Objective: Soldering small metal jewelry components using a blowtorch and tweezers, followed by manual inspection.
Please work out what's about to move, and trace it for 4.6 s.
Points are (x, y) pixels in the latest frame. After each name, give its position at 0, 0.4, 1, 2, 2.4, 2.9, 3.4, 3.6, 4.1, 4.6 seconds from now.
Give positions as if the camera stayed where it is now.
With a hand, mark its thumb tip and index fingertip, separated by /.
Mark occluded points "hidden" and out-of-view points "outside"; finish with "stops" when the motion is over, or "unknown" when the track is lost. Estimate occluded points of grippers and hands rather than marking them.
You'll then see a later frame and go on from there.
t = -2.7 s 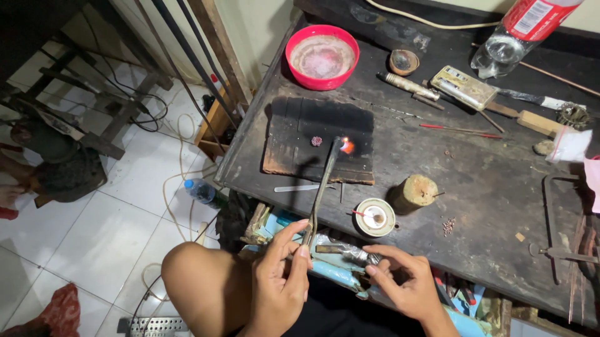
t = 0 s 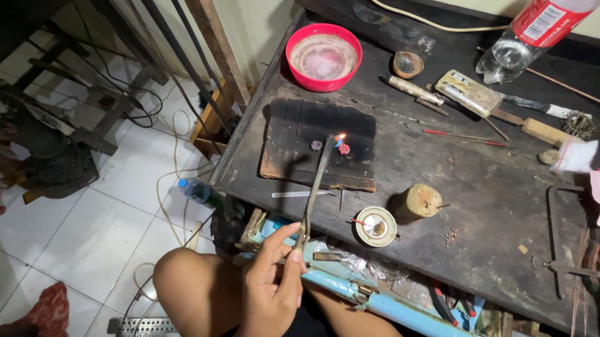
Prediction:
metal blowtorch: (310, 203) (309, 202) (315, 202) (310, 199) (311, 201) (354, 214) (355, 217) (354, 215) (353, 214) (317, 203)
left hand: (297, 254)/(300, 227) (293, 253)/(297, 225) (298, 254)/(302, 228) (293, 248)/(297, 224) (294, 253)/(299, 228) (321, 270)/(344, 243) (323, 271)/(348, 244) (322, 271)/(347, 244) (321, 270)/(346, 243) (300, 250)/(306, 223)

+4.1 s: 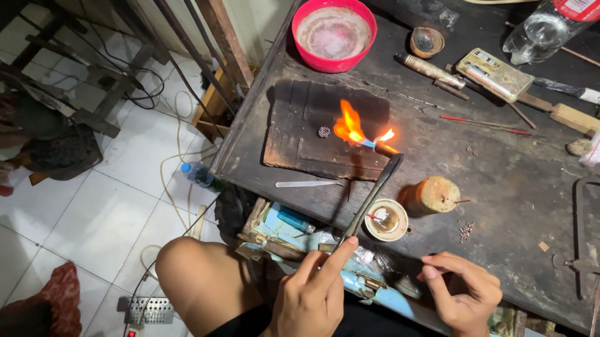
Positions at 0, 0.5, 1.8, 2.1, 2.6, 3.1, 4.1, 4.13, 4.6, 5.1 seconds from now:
metal blowtorch: (363, 211) (325, 199) (290, 183) (291, 186) (319, 190) (319, 191) (320, 190) (320, 189) (330, 194) (355, 197)
left hand: (327, 268)/(354, 242) (305, 248)/(313, 220) (274, 224)/(276, 192) (279, 227)/(279, 198) (301, 242)/(305, 214) (301, 241)/(305, 212) (299, 243)/(304, 214) (298, 243)/(304, 214) (303, 243)/(318, 215) (316, 248)/(344, 214)

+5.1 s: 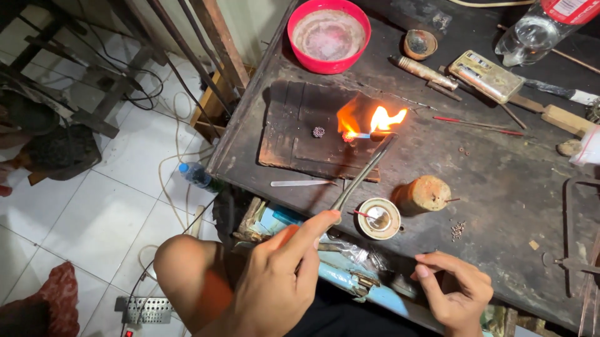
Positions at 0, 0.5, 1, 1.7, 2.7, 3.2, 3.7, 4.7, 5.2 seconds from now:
metal blowtorch: (345, 195) (289, 142) (285, 140) (294, 143) (305, 153) (297, 162) (293, 165) (288, 170) (292, 170)
left hand: (307, 245)/(334, 212) (259, 159)/(287, 133) (256, 156)/(284, 131) (260, 163)/(290, 141) (265, 182)/(298, 153) (269, 191)/(289, 165) (268, 194)/(286, 164) (265, 203)/(278, 174) (269, 200)/(283, 172)

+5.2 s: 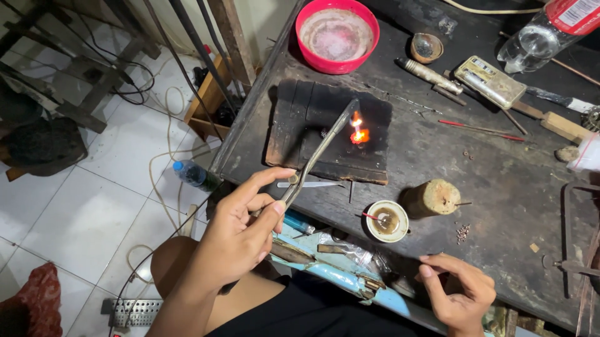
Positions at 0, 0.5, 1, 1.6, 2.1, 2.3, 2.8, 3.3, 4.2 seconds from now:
metal blowtorch: (305, 172) (318, 174) (113, 114) (200, 61) hidden hidden hidden hidden hidden
steel tweezers: (311, 184) (311, 184) (311, 184) (311, 184) (311, 184) (311, 184) (319, 193) (340, 132) (344, 137)
light blue wooden drawer: (358, 271) (358, 271) (358, 271) (358, 271) (358, 271) (369, 277) (368, 296) (377, 298) (399, 309)
left hand: (281, 203)/(294, 174) (296, 202)/(310, 176) (133, 156)/(97, 128) (206, 78)/(219, 79) (203, 109)/(205, 110) (233, 145)/(241, 149) (307, 191)/(310, 196) (334, 137)/(335, 133) (334, 133)/(339, 133)
right hand: (424, 263)/(424, 262) (421, 262)/(421, 262) (421, 263)/(421, 262) (422, 262)/(422, 259) (409, 283)/(411, 280) (380, 316)/(386, 292) outside/(372, 308) outside/(359, 321) (384, 320)/(377, 305)

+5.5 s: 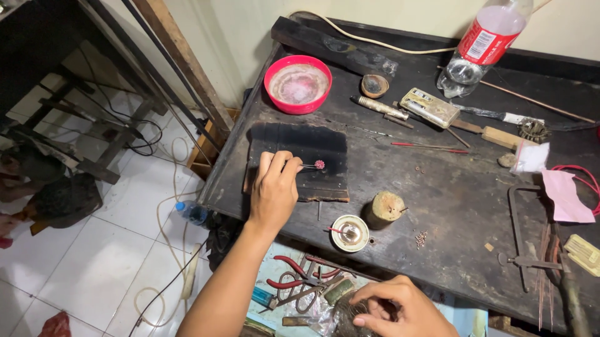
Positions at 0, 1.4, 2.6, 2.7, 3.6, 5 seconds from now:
steel tweezers: (304, 167) (289, 86) (296, 66) (295, 67) (293, 83) (270, 165)
small flower-shaped metal jewelry piece: (320, 165) (299, 88) (306, 67) hidden hidden hidden
left hand: (296, 165)/(299, 165) (280, 84)/(281, 81) (280, 71)/(287, 69) (279, 52)/(289, 58) (292, 97)/(303, 102) (263, 165)/(269, 163)
right hand: (351, 318)/(351, 309) (354, 305)/(356, 299) (353, 309)/(354, 300) (356, 308)/(356, 299) (364, 301)/(365, 290) (415, 240)/(421, 230)

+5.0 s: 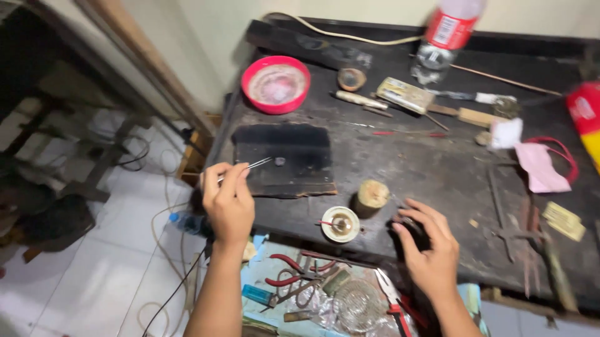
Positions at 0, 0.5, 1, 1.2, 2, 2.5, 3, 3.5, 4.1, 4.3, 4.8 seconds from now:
steel tweezers: (249, 167) (258, 166) (260, 165) (262, 165) (265, 93) (265, 64) (263, 70) (266, 75) (276, 68) (289, 78) hidden
small flower-shaped metal jewelry piece: (279, 161) (279, 161) (278, 159) (278, 160) (276, 94) (276, 63) (273, 68) (276, 76) (288, 68) (308, 59) (391, 214)
left hand: (242, 168)/(247, 166) (250, 167)/(256, 165) (251, 166)/(255, 163) (252, 166)/(257, 164) (256, 93)/(258, 87) (249, 68)/(255, 68) (246, 80)/(252, 76) (254, 76)/(257, 76) (263, 70)/(266, 77) (262, 90)/(282, 85) (357, 211)/(365, 213)
right hand: (396, 225)/(400, 214) (391, 226)/(392, 214) (409, 220)/(429, 198) (410, 220)/(431, 199) (409, 220)/(430, 199) (410, 220)/(430, 199) (409, 220)/(429, 199) (413, 223)/(432, 202) (412, 223)/(433, 201) (410, 228)/(429, 206) (397, 238)/(413, 216)

